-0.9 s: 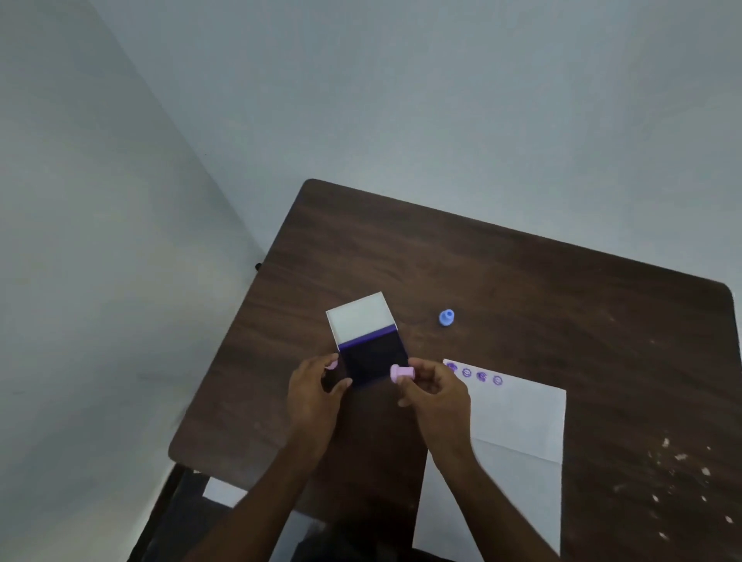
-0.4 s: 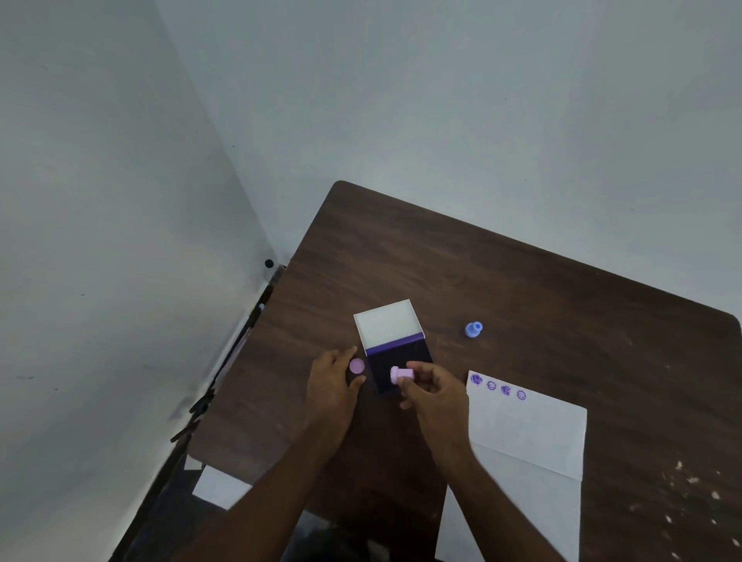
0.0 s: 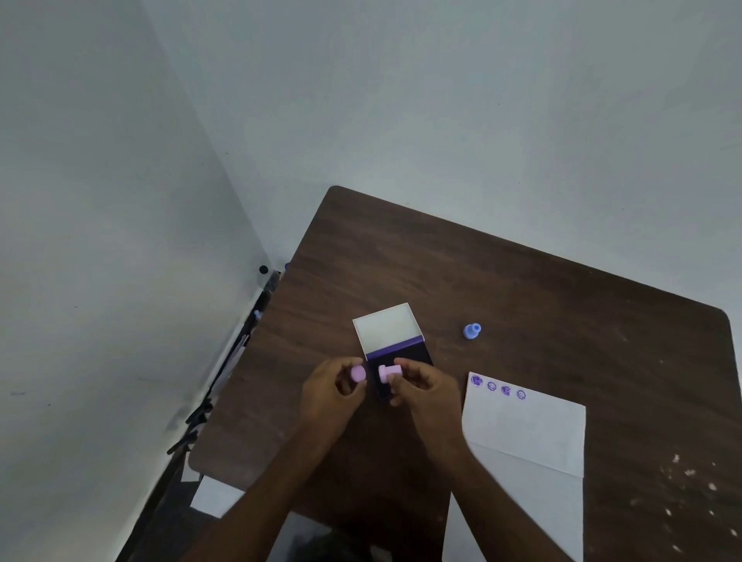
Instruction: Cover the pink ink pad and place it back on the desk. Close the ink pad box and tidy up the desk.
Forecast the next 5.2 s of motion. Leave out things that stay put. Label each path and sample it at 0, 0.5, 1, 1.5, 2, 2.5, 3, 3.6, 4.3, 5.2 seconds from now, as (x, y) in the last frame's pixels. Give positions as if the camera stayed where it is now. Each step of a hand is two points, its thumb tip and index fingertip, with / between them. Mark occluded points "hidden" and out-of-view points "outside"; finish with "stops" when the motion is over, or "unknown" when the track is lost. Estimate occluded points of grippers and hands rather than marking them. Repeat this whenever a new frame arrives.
small pink stamp: (391, 372) (385, 375) (394, 375) (402, 372) (435, 359) (478, 340) (489, 341) stops
round pink stamp cap: (358, 373) (372, 377) (382, 377) (393, 370) (424, 357) (468, 340) (485, 343) stops
ink pad box with white lid: (393, 346) (393, 346) (393, 346) (393, 346) (393, 346) (393, 346) (393, 346) (393, 346) (393, 346) (407, 362)
left hand: (363, 372)/(359, 366) (374, 385)/(362, 361) (391, 386)/(386, 370) (395, 383)/(391, 357) (420, 372)/(407, 352) (450, 347)/(445, 336) (473, 352)/(478, 344) (448, 343)/(442, 339) (353, 345)/(351, 330) (354, 341)/(365, 347)
right hand: (388, 374)/(393, 365) (381, 376)/(386, 372) (395, 376)/(393, 376) (403, 373)/(400, 369) (434, 359)/(439, 355) (473, 333)/(480, 339) (489, 335)/(489, 341) (484, 343)/(497, 330) (420, 337)/(419, 329) (455, 321)/(440, 338)

